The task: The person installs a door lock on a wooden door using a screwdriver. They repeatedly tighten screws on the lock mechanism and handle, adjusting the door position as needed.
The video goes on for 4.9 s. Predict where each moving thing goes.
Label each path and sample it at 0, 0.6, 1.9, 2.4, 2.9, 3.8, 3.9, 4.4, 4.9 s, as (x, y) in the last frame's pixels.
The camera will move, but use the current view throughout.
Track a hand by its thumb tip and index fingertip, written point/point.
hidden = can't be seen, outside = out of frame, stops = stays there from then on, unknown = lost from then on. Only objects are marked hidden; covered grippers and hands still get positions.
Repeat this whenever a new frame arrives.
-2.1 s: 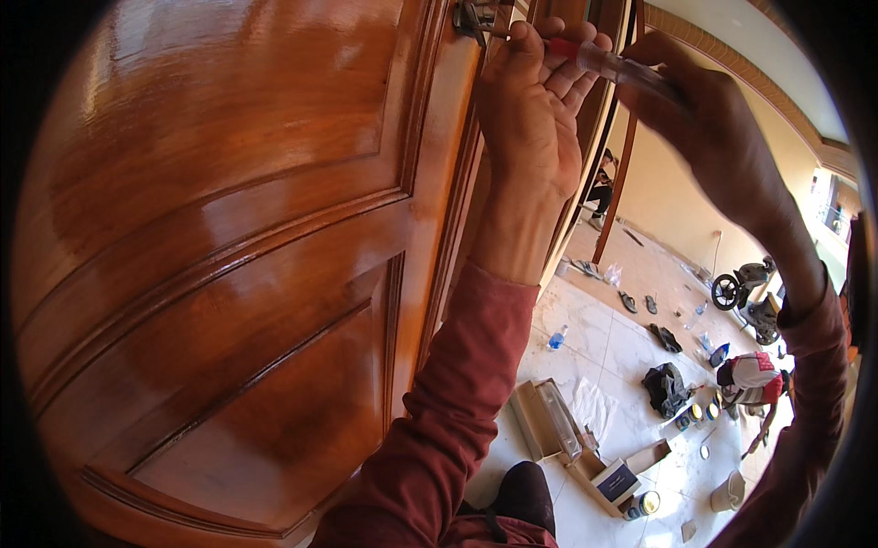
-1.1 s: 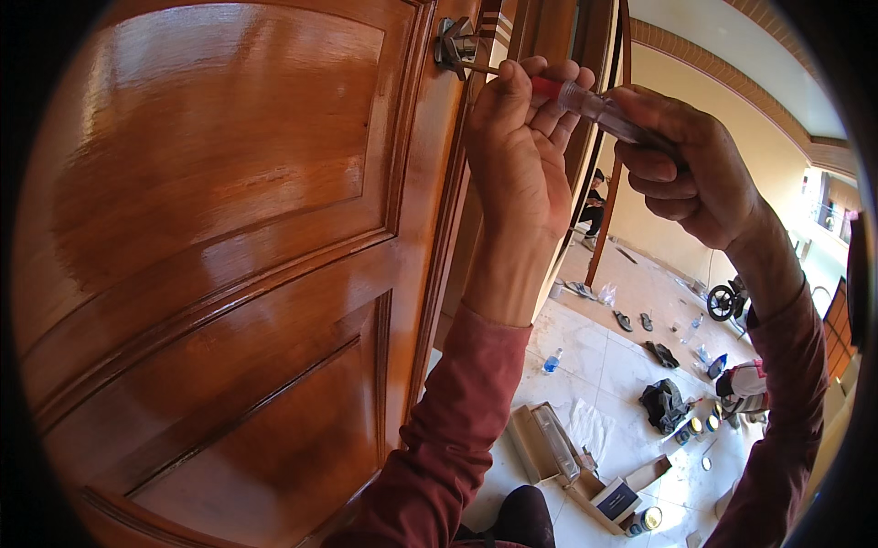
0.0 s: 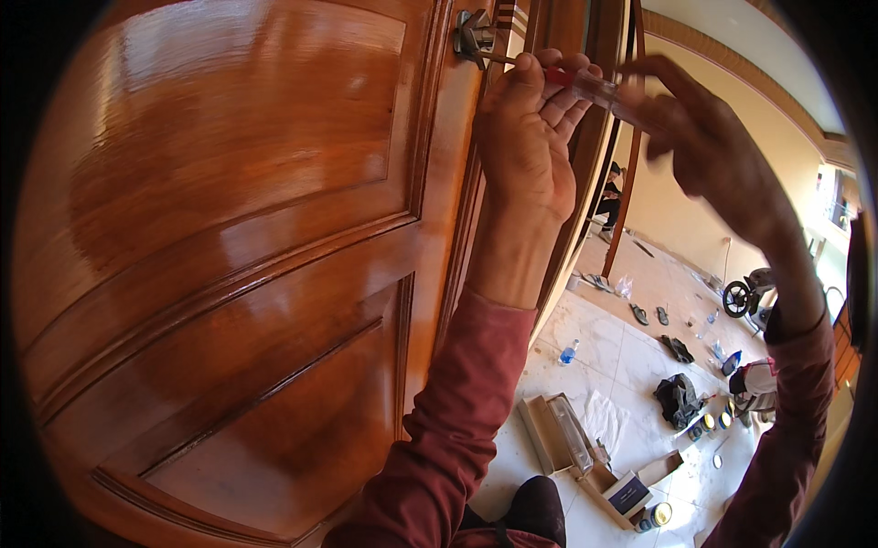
screwdriver with red and clear handle: (561, 77) (555, 76) hidden (642, 403) (579, 494) (539, 461) (534, 456) (533, 454) (555, 443)
glossy panelled wooden door: (258, 295) (258, 295) (245, 208) (249, 186) (254, 169) (131, 231) (127, 250) (146, 275) (165, 288)
left hand: (526, 59)/(552, 58) (521, 61)/(550, 60) (477, 63)/(458, 48) unknown

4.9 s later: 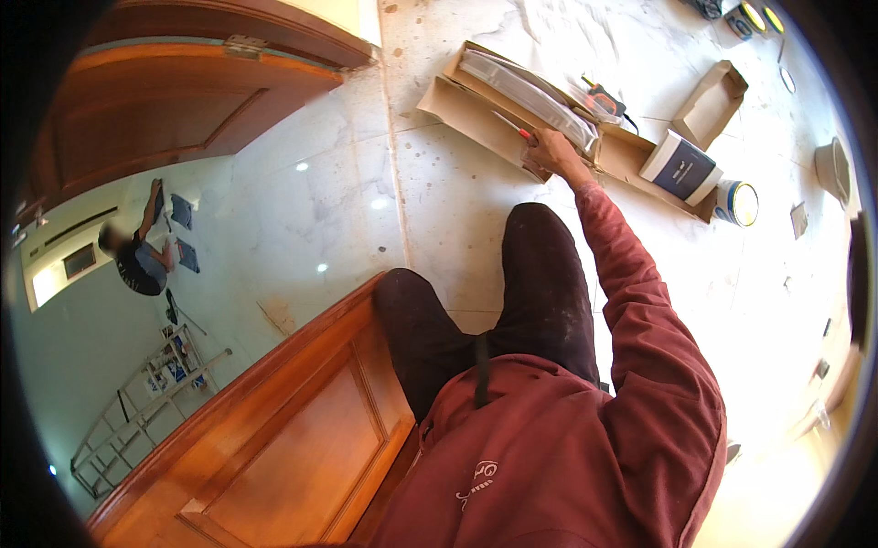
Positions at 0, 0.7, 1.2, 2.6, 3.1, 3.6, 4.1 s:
screwdriver with red and clear handle: (527, 134) (615, 256) (609, 256) (529, 408) (439, 451) (354, 501) hidden
small metal screw: hidden hidden hidden (329, 412) (305, 478) (243, 506) hidden
left hand: outside/(148, 539) (522, 152)/(515, 150) (523, 157)/(518, 155) (326, 420)/(339, 405) (294, 484)/(300, 468) (251, 514)/(251, 502) unknown
right hand: (527, 151)/(534, 146) (606, 257)/(607, 263) (599, 252)/(603, 260) (546, 446)/(560, 385) (477, 460)/(460, 458) (406, 523)/(373, 508) unknown

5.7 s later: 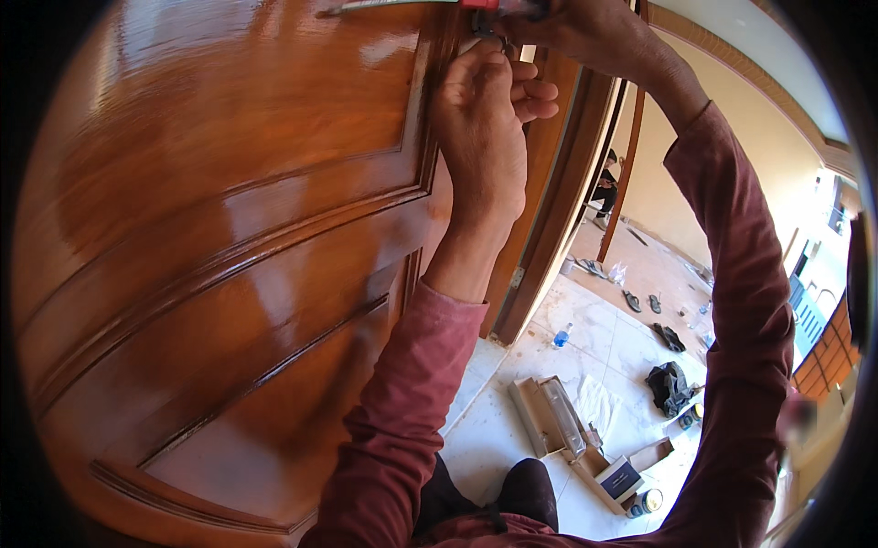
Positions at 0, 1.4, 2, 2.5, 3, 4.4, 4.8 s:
screwdriver with red and clear handle: (477, 4) outside (592, 22) (571, 18) (561, 12) (566, 22) (557, 28)
left hand: (505, 58)/(514, 49) (472, 42)/(495, 38) (459, 39)/(491, 36) (446, 45)/(494, 36) (452, 44)/(497, 38) (446, 44)/(497, 32) (479, 43)/(510, 38)
right hand: (510, 27)/(500, 4) (541, 19)/outside (643, 47)/(622, 14) (623, 48)/(603, 16) (623, 40)/(607, 12) (624, 50)/(590, 14) (621, 58)/(584, 21)

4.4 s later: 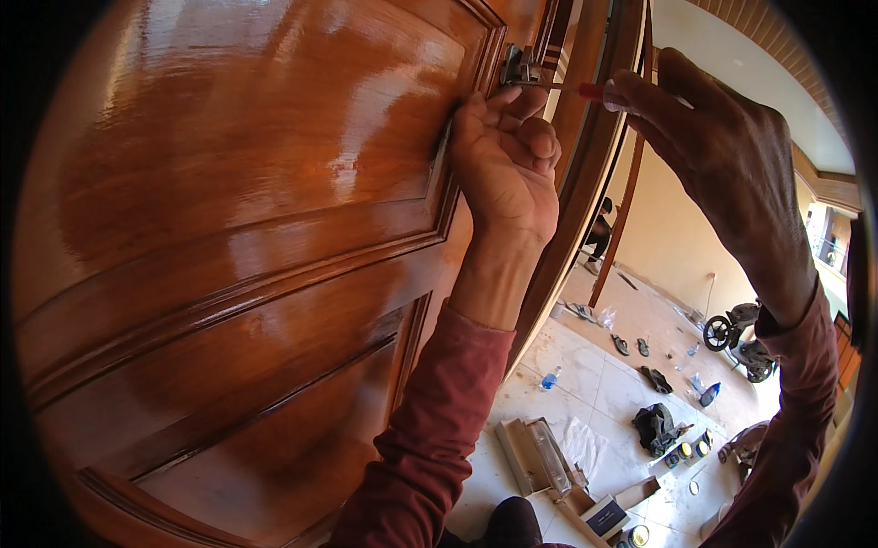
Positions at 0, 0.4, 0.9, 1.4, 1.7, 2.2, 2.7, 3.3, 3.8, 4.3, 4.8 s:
screwdriver with red and clear handle: (591, 92) (583, 99) (586, 105) (585, 108) (589, 108) (582, 116) (586, 124) (588, 127) (587, 126) (546, 456) (520, 520)
left hand: (472, 98)/(522, 92) (504, 101)/(532, 98) (523, 102)/(548, 106) (529, 112)/(550, 111) (530, 116)/(535, 90) (516, 115)/(533, 92) (516, 116)/(528, 94) (531, 128)/(525, 95) (522, 123)/(527, 94) (361, 407)/(375, 392) (427, 483)/(427, 480)
right hand: (641, 122)/(615, 86) (638, 132)/(610, 94) (636, 142)/(615, 105) (633, 146)/(614, 107) (636, 149)/(618, 108) (641, 164)/(609, 110) (620, 175)/(601, 115) (620, 163)/(616, 128) (627, 168)/(618, 133) (650, 373)/(644, 368) (515, 521)/(521, 521)

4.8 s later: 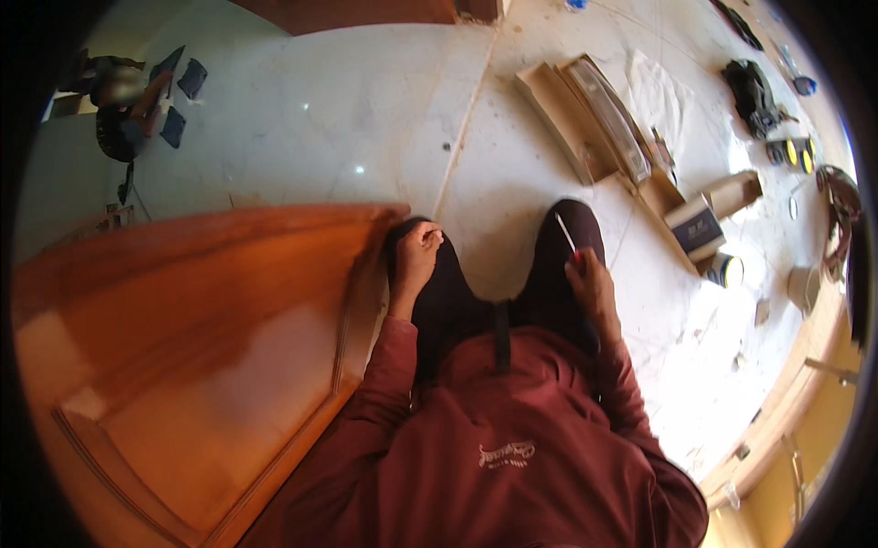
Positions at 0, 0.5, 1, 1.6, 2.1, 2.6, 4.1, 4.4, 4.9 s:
screwdriver with red and clear handle: (578, 259) (600, 256) (601, 238) (604, 239) (564, 193) hidden hidden hidden hidden
glossy panelled wooden door: (82, 356) (82, 356) (82, 356) (82, 356) (82, 356) (82, 356) (82, 356) (119, 350) (116, 344)
left hand: (438, 230)/(437, 224) (393, 83)/(376, 77) (386, 36)/(384, 37) (526, 180)/(529, 178) (412, 168)/(416, 152) unknown
right hand: (570, 264)/(579, 259) (590, 251)/(595, 257) (588, 238)/(593, 241) (593, 241)/(597, 246) (575, 237)/(579, 191) unknown

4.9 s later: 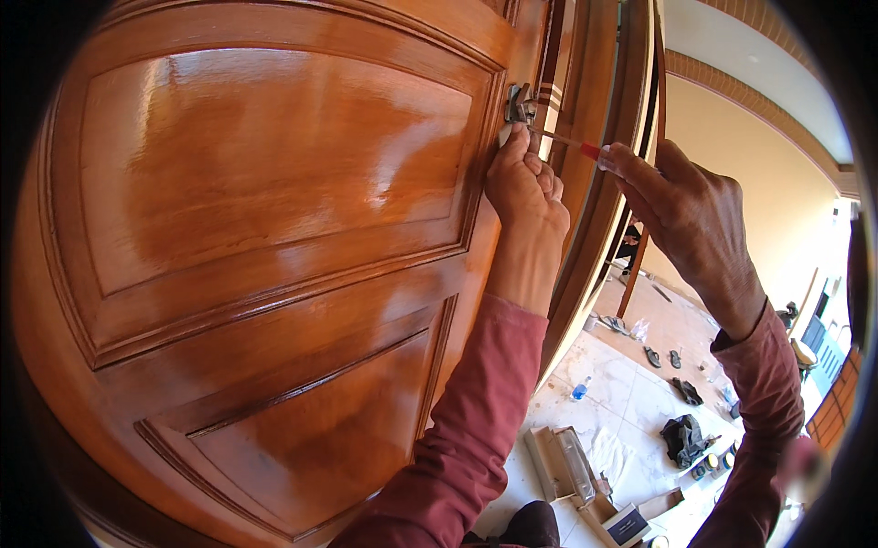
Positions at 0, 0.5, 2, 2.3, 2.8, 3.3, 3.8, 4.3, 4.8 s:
screwdriver with red and clear handle: (591, 151) (584, 157) (579, 152) (581, 140) (582, 139) (583, 132) (582, 131) (589, 130) (585, 138)
left hand: (520, 126)/(521, 133) (518, 121)/(517, 126) (515, 118)/(520, 126) (518, 135)/(528, 136) (557, 120)/(584, 120) (557, 115)/(575, 117) (554, 111)/(576, 118) (555, 110)/(576, 114) (559, 118)/(580, 121)
right hand: (629, 185)/(617, 156) (618, 199)/(604, 157) (612, 188)/(599, 152) (620, 167)/(603, 140) (618, 161)/(613, 144) (623, 142)/(616, 132) (633, 155)/(622, 121) (636, 163)/(613, 115) (633, 154)/(624, 138)

